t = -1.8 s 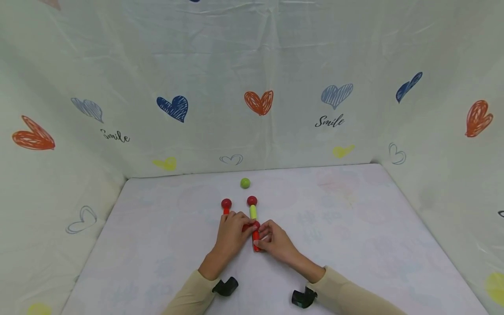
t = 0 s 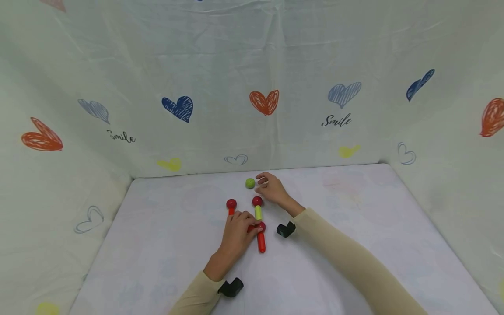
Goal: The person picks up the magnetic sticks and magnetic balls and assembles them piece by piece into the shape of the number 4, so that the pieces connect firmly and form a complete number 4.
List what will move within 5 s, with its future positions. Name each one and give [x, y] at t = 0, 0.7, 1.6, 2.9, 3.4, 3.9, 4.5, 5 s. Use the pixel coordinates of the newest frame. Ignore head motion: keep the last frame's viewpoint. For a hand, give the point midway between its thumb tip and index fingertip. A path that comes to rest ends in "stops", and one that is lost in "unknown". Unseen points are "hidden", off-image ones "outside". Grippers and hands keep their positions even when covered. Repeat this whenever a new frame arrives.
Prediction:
green magnetic ball: [250, 184] [250, 183] [266, 192] [274, 248] [272, 260] [268, 263] [265, 261] [264, 260]
right hand: [253, 185] [245, 184] [262, 193] [270, 250] [268, 264] [265, 266] [263, 264] [261, 263]

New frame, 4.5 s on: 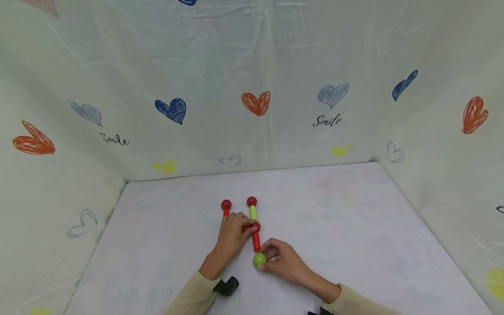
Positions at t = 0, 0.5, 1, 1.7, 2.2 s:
right hand: [257, 263] [256, 262] [255, 260] [255, 261] [263, 254]

